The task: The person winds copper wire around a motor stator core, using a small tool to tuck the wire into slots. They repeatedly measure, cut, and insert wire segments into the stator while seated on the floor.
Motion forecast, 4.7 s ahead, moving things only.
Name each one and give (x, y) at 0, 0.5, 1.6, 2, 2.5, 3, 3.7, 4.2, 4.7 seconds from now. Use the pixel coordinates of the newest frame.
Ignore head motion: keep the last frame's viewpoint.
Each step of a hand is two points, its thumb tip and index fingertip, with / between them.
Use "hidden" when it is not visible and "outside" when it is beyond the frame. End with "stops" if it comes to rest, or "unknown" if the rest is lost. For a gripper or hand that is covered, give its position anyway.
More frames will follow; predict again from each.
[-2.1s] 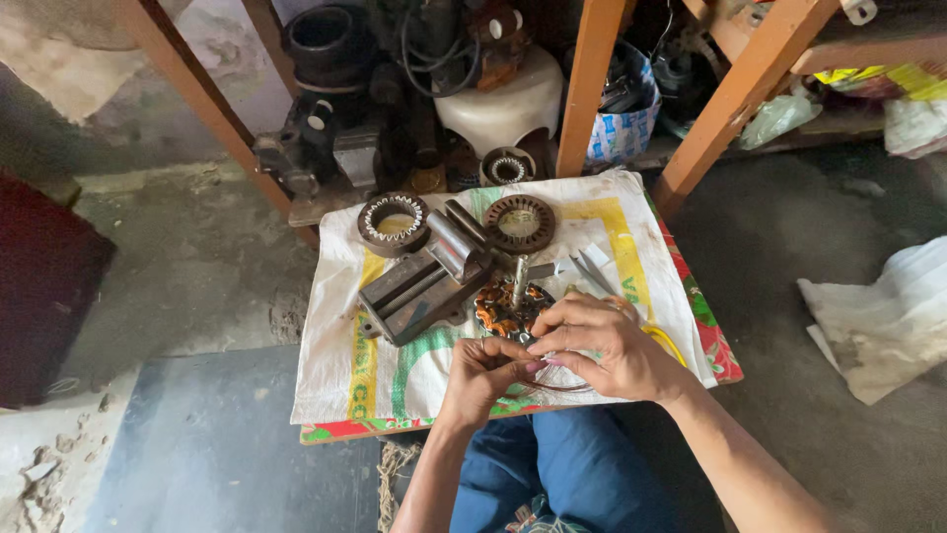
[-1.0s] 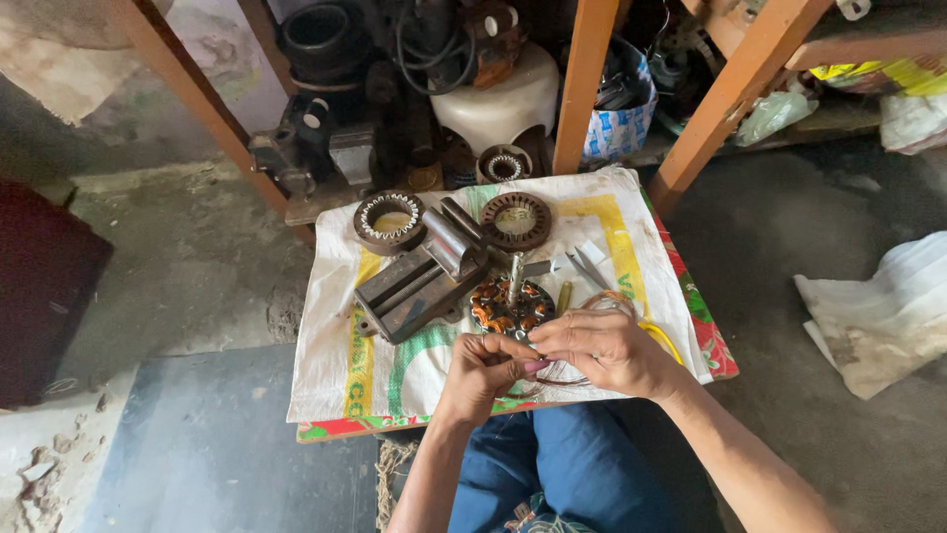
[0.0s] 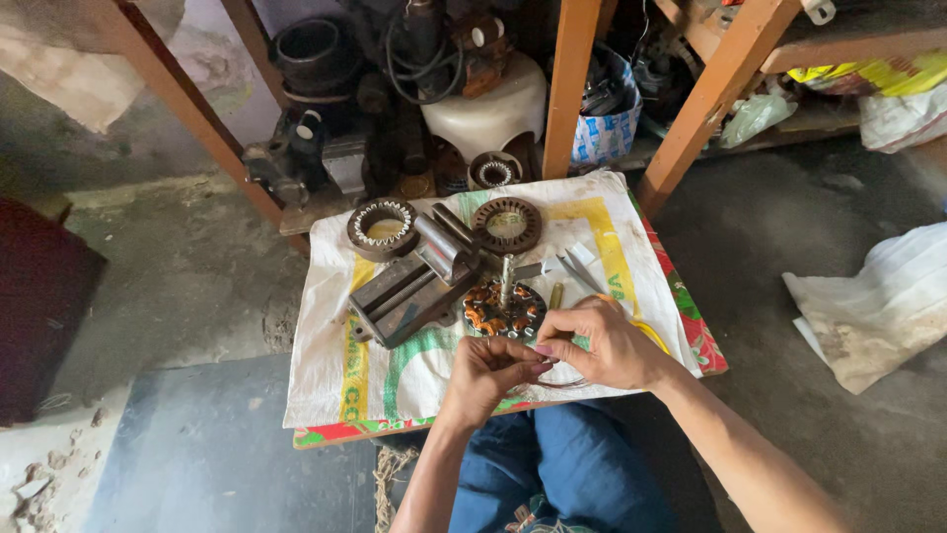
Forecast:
copper wire coil: (571, 360) (568, 361) (566, 354) (566, 356) (567, 359) (567, 358) (562, 338) stops
left hand: (537, 369)/(539, 360) (536, 369)/(538, 363) (532, 364)/(533, 357) (538, 365)/(540, 359) (537, 367)/(537, 361) (537, 367)/(537, 361) (515, 333)/(519, 329) (495, 332)/(519, 322) (530, 353)/(529, 339)
right hand: (539, 348)/(548, 344) (545, 331)/(533, 329) (539, 354)/(545, 347) (541, 342)/(559, 345) (549, 322)/(550, 313) (548, 352)/(553, 347) (539, 356)/(543, 356) (541, 344)/(544, 341) (539, 343)/(542, 339)

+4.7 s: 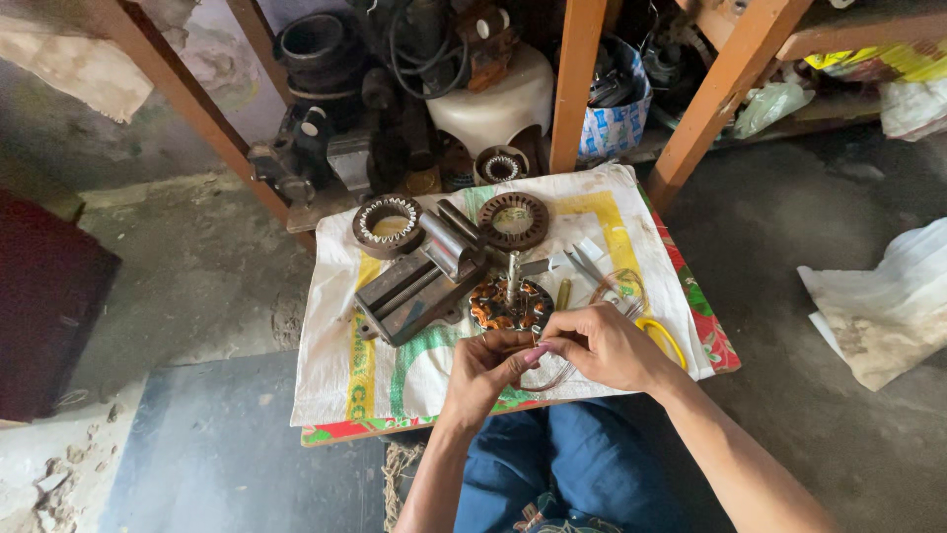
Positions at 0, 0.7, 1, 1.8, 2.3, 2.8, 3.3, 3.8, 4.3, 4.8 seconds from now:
copper wire coil: (568, 338) (571, 338) (570, 336) (541, 347) (522, 314) (531, 314) (546, 318) (523, 355) stops
left hand: (534, 356)/(533, 342) (543, 343)/(539, 342) (530, 342)/(528, 337) (487, 318)/(492, 318) (421, 321)/(466, 310) (454, 380)/(473, 336) (503, 346)/(511, 367) (421, 360)/(430, 380) (430, 375)/(427, 399) (440, 369)/(454, 381)
right hand: (542, 347)/(545, 343) (545, 351)/(547, 347) (539, 349)/(536, 342) (574, 345)/(549, 301) (561, 328)/(564, 324) (552, 308)/(571, 321) (570, 297)/(568, 314) (592, 282)/(592, 299) (592, 302)/(599, 299) (580, 295)/(581, 297)

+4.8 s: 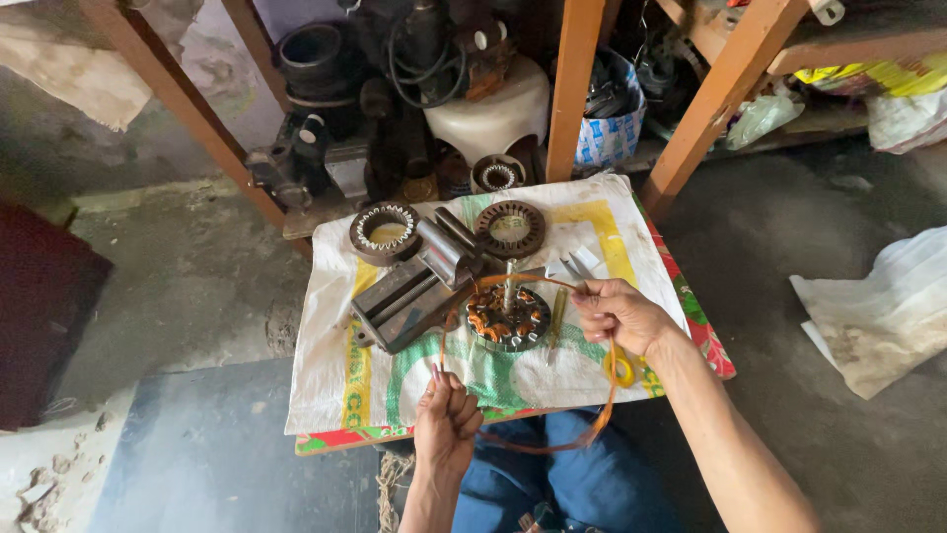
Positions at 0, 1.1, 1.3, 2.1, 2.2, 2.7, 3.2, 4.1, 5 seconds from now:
copper wire coil: (528, 363) (529, 325) (534, 337) (552, 344) (557, 341) (561, 342) (561, 343) (556, 341) (549, 354)
left hand: (438, 374)/(452, 386) (444, 375)/(469, 381) (428, 376)/(467, 353) (462, 367)/(455, 369) (455, 354)/(455, 364) (468, 347)/(458, 357) (458, 347)/(458, 330) (407, 343)/(428, 336) (431, 332)/(449, 338)
right hand: (577, 301)/(578, 302) (641, 279)/(621, 305) (634, 285)/(625, 309) (652, 280)/(648, 299) (656, 277)/(652, 297) (663, 281)/(660, 300) (662, 283)/(661, 302) (651, 305)/(651, 309) (632, 333)/(623, 313)

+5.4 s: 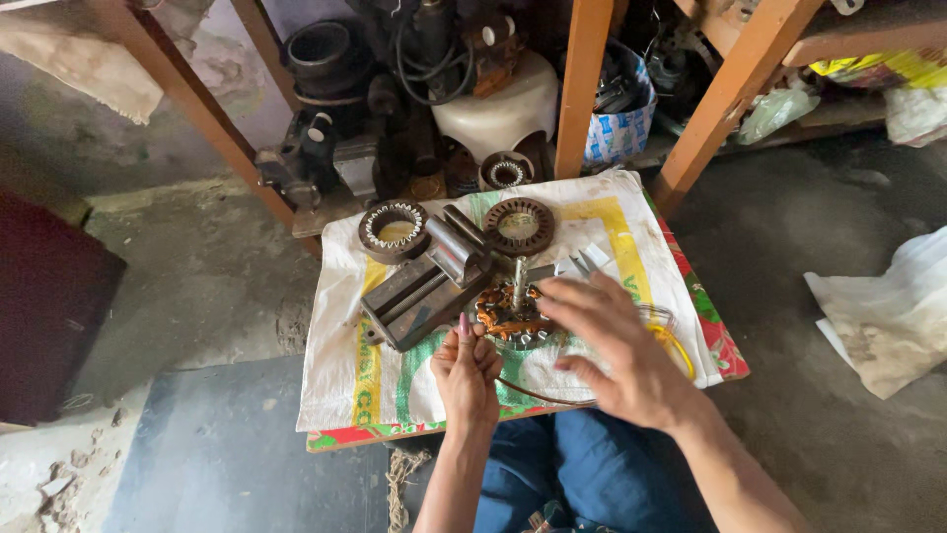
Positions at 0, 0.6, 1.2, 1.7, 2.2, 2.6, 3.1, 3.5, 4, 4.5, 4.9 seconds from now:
copper wire coil: (570, 355) (575, 348) (574, 341) (571, 340) (566, 325) (568, 317) (572, 322) (582, 336) (591, 340) stops
left hand: (459, 322)/(479, 334) (474, 321)/(495, 334) (474, 310)/(491, 320) (473, 313)/(486, 321) (476, 312)/(490, 323) (469, 309)/(488, 324) (482, 309)/(501, 331) (504, 316)/(520, 337) (484, 315)/(506, 333) (485, 317)/(504, 328) (527, 356)/(512, 310)
right hand: (562, 360)/(552, 299) (532, 337)/(529, 332) (525, 395)/(533, 355) (519, 398)/(520, 365) (538, 361)/(537, 361) (525, 388)/(524, 345) (532, 378)/(530, 349) (542, 349)/(533, 325) (541, 340)/(542, 341) (539, 339)/(535, 340) (550, 332)/(547, 342)

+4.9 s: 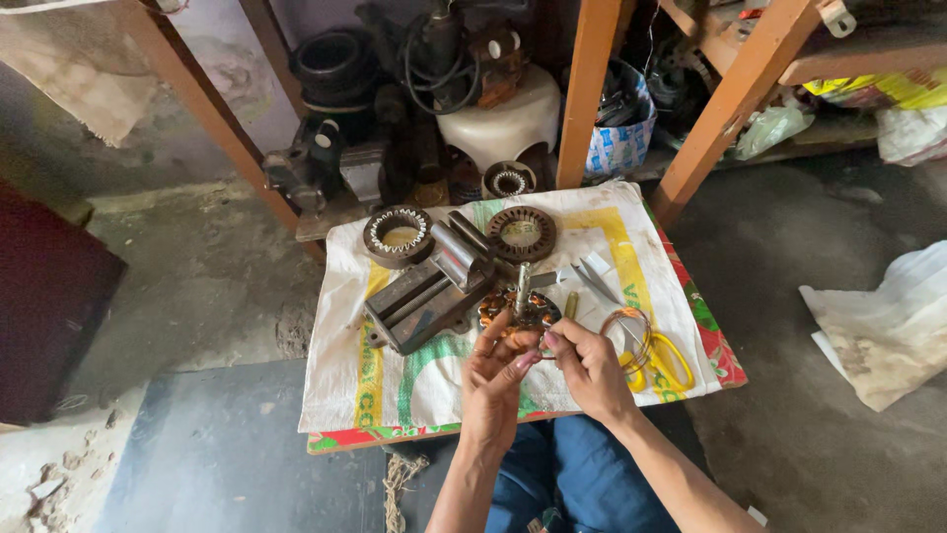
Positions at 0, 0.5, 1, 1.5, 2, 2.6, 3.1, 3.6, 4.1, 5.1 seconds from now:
copper wire coil: (589, 346) (589, 341) (588, 342) (587, 342) (590, 364) (550, 356) (545, 351) (539, 357) (535, 360) (519, 395)
left hand: (527, 359)/(513, 315) (514, 346)/(521, 329) (513, 352)/(519, 334) (515, 347)/(520, 333) (495, 367)/(513, 371) (468, 350)/(487, 353) (464, 347)/(482, 343) (454, 338)/(469, 351) (418, 333)/(436, 341) (415, 361)/(422, 378)
right hand: (550, 336)/(546, 346) (545, 345)/(542, 347) (545, 347)/(545, 351) (540, 349)/(541, 352) (523, 378)/(529, 378) (528, 368)/(538, 368) (524, 361)/(537, 365) (529, 379)/(529, 380) (607, 345)/(607, 336) (606, 307)/(601, 290)

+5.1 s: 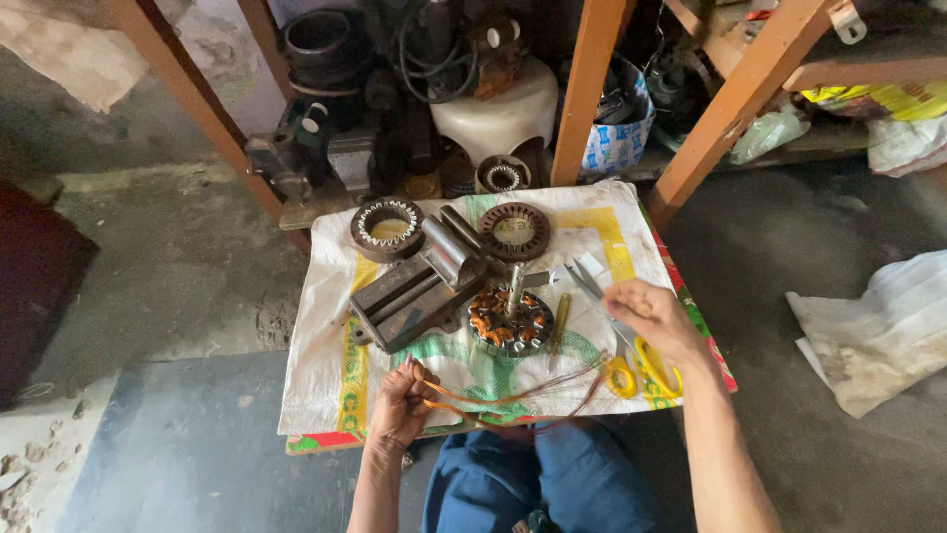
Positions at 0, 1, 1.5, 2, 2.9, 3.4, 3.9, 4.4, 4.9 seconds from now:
copper wire coil: (515, 400) (512, 410) (510, 409) (510, 409) (512, 423) stops
copper-wound stator with shaft: (511, 321) (512, 324) (505, 325) (519, 329) (520, 332) (521, 332) (529, 334) (525, 331) (542, 324)
right hand: (608, 312)/(602, 295) (524, 286)/(535, 288) (564, 313)/(560, 310) (564, 334)/(561, 322) (562, 347)/(570, 341) (553, 346)/(553, 341) (556, 354)/(558, 347) (548, 342)/(548, 342) (567, 337)/(572, 331)

